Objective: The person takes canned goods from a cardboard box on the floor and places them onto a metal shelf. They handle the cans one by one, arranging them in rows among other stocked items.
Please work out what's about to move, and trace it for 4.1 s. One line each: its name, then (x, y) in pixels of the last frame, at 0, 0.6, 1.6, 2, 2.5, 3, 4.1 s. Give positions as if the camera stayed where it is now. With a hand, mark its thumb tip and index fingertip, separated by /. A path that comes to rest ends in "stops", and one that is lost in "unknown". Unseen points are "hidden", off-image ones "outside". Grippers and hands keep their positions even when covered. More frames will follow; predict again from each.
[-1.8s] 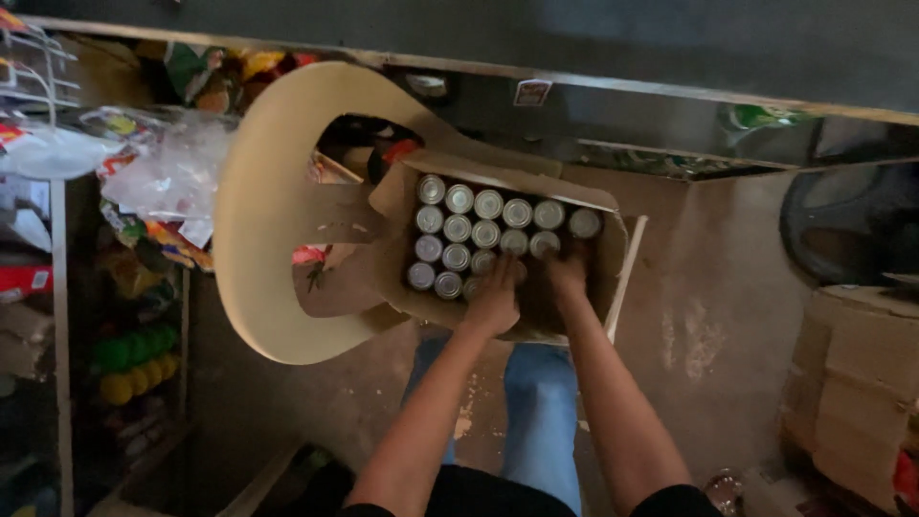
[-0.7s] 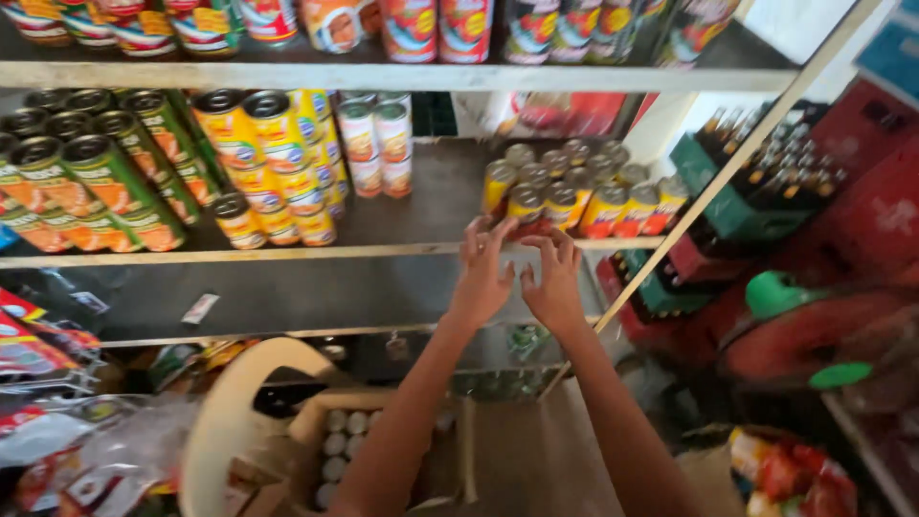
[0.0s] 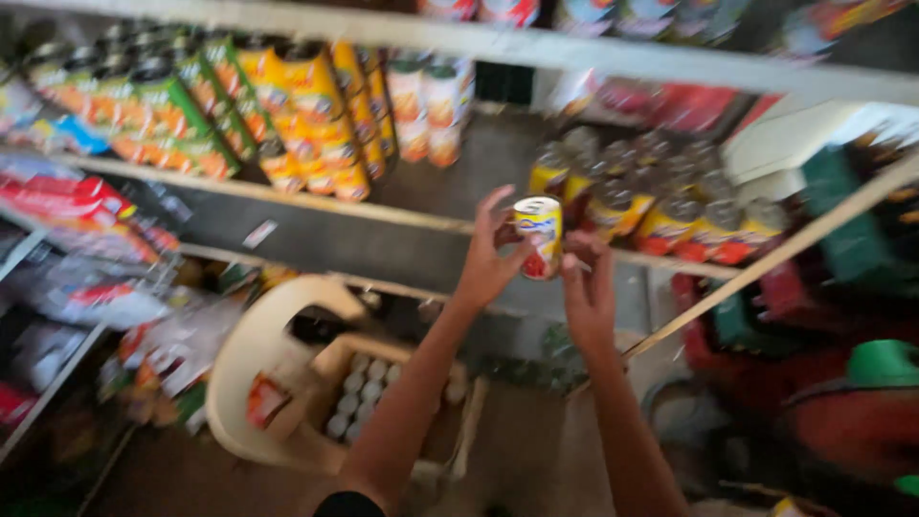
yellow Argentina can: (537, 237) (462, 385) hidden hidden hidden (459, 381) (459, 381)
yellow Argentina can: (606, 213) (606, 213) (606, 213) (606, 213) (614, 180) (549, 260) (454, 397)
left hand: (537, 241)/(509, 189) (447, 407)/(452, 378) (454, 404)/(455, 372) (513, 327)/(518, 294) (613, 205)/(612, 174) (562, 255)/(523, 221) (442, 437)/(436, 400)
right hand: (567, 261)/(575, 238) (451, 394)/(471, 369) (461, 392)/(463, 376) (524, 328)/(523, 300) (595, 262)/(621, 214) (581, 271)/(577, 250) (452, 398)/(473, 390)

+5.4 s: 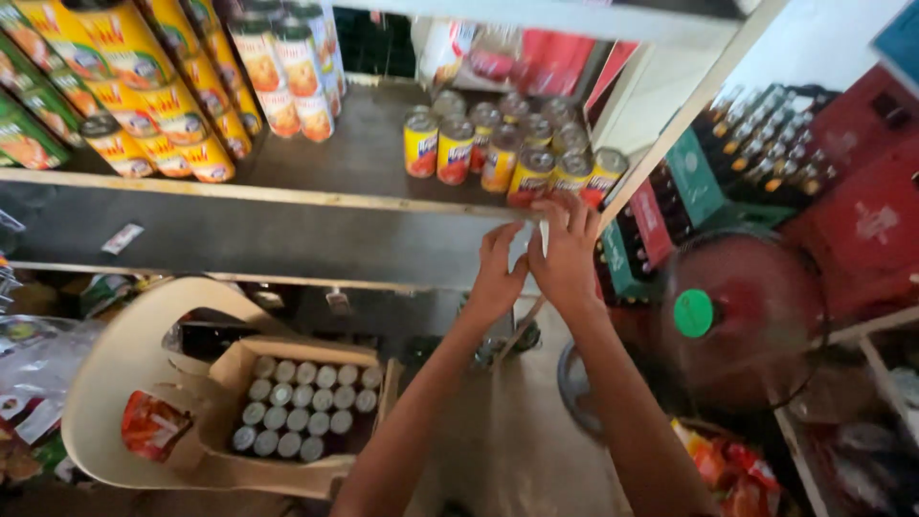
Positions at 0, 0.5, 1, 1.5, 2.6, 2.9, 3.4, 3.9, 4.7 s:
yellow Argentina can: (531, 177) (541, 200) (438, 340) (366, 410) hidden hidden (361, 416) stops
yellow Argentina can: (570, 175) (570, 175) (570, 175) (570, 175) (570, 175) (570, 175) (600, 181) (536, 243) (387, 394)
left hand: (522, 259)/(518, 223) (495, 232)/(494, 221) (434, 317)/(451, 323) (378, 417)/(379, 412) (401, 380)/(401, 355) (480, 304)/(479, 270) (584, 223)/(587, 204) (500, 224)/(520, 227) (394, 409)/(400, 404)
right hand: (538, 234)/(538, 204) (544, 225)/(547, 214) (430, 348)/(435, 318) (393, 415)/(407, 386) (404, 374)/(410, 353) (487, 296)/(491, 272) (600, 209)/(608, 182) (531, 259)/(548, 243) (412, 384)/(410, 373)

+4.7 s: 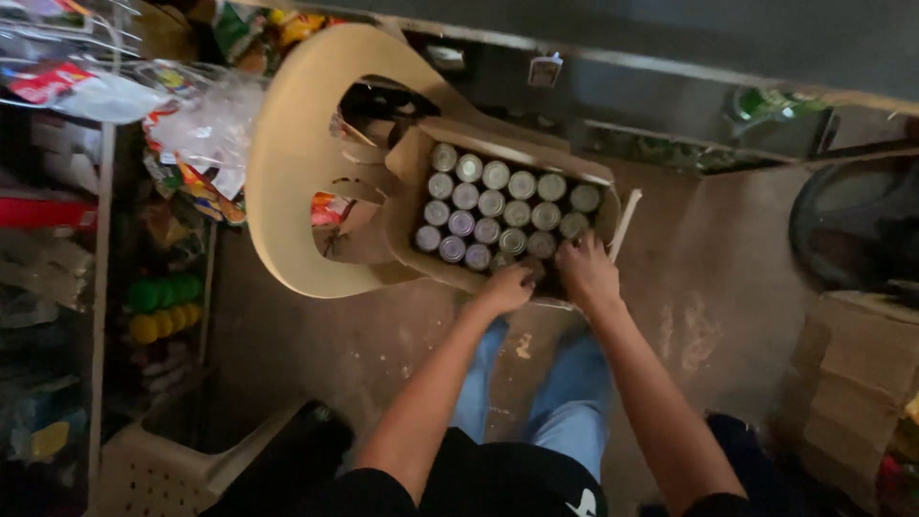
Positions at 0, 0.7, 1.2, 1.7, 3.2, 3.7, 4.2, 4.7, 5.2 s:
left hand: (533, 284)/(539, 275) (536, 278)/(541, 256) (676, 207)/(707, 143) unknown
right hand: (568, 265)/(566, 249) (568, 257)/(566, 249) (716, 222)/(716, 180) unknown

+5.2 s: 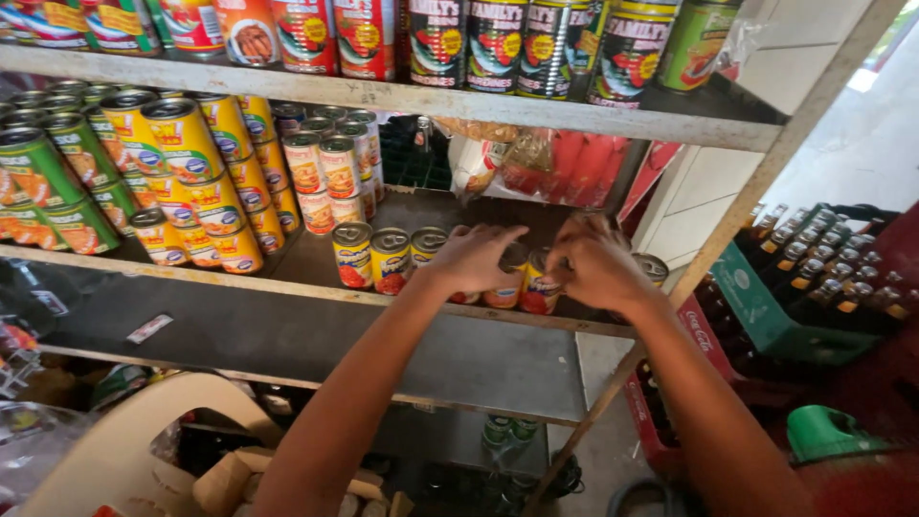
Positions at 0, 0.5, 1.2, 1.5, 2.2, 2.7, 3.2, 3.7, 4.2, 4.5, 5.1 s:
yellow Argentina can: hidden hidden (564, 219) (446, 186) (299, 249) (308, 253) stops
yellow Argentina can: (540, 283) (508, 276) stops
yellow Argentina can: (594, 265) (584, 269) (565, 287) stops
yellow Argentina can: hidden hidden hidden hidden hidden hidden (597, 241) (603, 238) (600, 240) (538, 215) (263, 206)
left hand: (519, 288)/(525, 223) (587, 268)/(583, 218) (535, 271)/(515, 200) (418, 205)/(394, 156) (320, 264)/(306, 208) (371, 244)/(334, 182) (603, 291)/(578, 210) (611, 246)/(616, 216) (610, 258)/(605, 239) (555, 195)/(552, 176) (275, 190)/(281, 163)
right hand: (554, 278)/(553, 271) (591, 271)/(586, 261) (551, 228)/(562, 184) (457, 176)/(480, 162) (294, 246)/(300, 227) (461, 233)/(449, 212) (609, 268)/(617, 242) (628, 275)/(611, 243) (640, 245)/(632, 217) (582, 229)/(596, 185) (298, 232)/(308, 168)

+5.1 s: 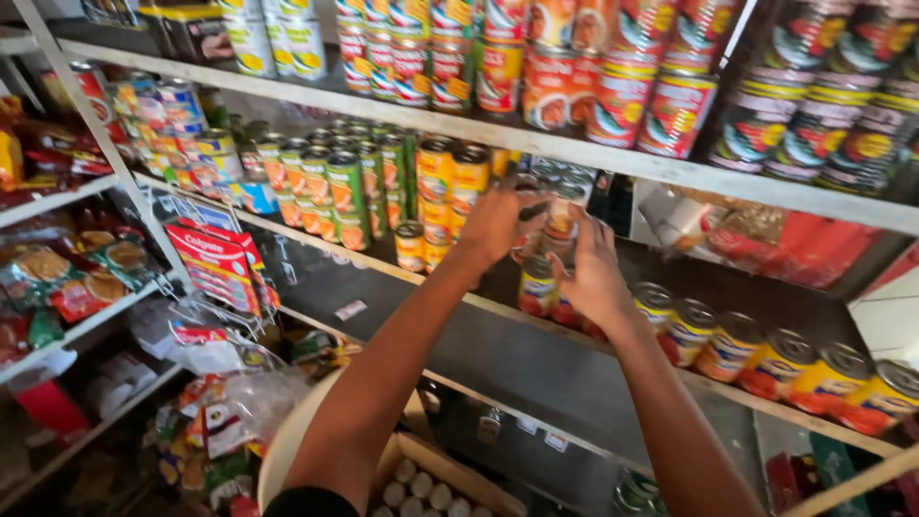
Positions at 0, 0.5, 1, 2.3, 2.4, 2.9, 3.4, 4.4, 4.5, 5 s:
yellow Argentina can: (537, 286) (537, 286) (537, 286) (537, 286) (537, 286) (537, 286) (552, 265) (464, 441) (461, 438) (454, 421)
yellow Argentina can: (528, 230) (515, 316) (519, 493) outside hidden hidden hidden hidden hidden hidden
left hand: (544, 219)/(551, 196) (542, 282)/(544, 276) (486, 482)/(489, 470) outside outside (537, 351)/(540, 318) (561, 287)/(540, 254) (452, 482)/(461, 454) (448, 487)/(460, 458) (450, 462)/(455, 435)
right hand: (551, 256)/(576, 203) (524, 305)/(536, 275) (511, 495)/(531, 469) outside outside (540, 380)/(544, 353) (562, 339)/(564, 309) (449, 453)/(473, 419) (448, 452)/(471, 419) (446, 445)/(456, 414)

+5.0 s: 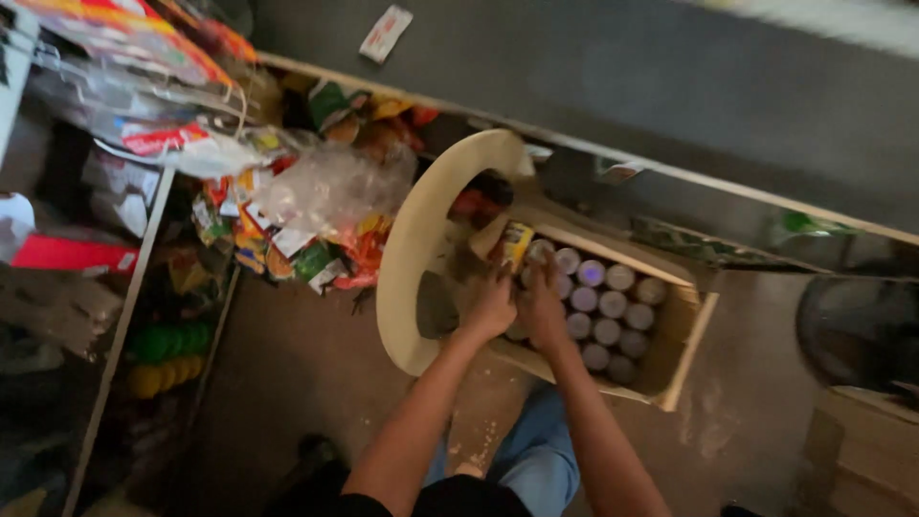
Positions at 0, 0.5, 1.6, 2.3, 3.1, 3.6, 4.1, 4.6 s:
yellow Argentina can: (514, 246) (512, 273) stops
yellow Argentina can: outside outside (675, 265) (549, 262) (548, 309) stops
yellow Argentina can: outside outside outside outside outside outside outside (615, 315)
left hand: (513, 294)/(514, 259) (699, 263)/(722, 206) (669, 277)/(639, 211) (523, 320)/(525, 279) (632, 294)/(638, 242) outside outside (611, 318)/(599, 278)
right hand: (516, 291)/(526, 251) (729, 276)/(767, 228) (638, 313)/(730, 228) (533, 284)/(556, 254) (656, 288)/(670, 252) outside outside (606, 358)/(647, 283)

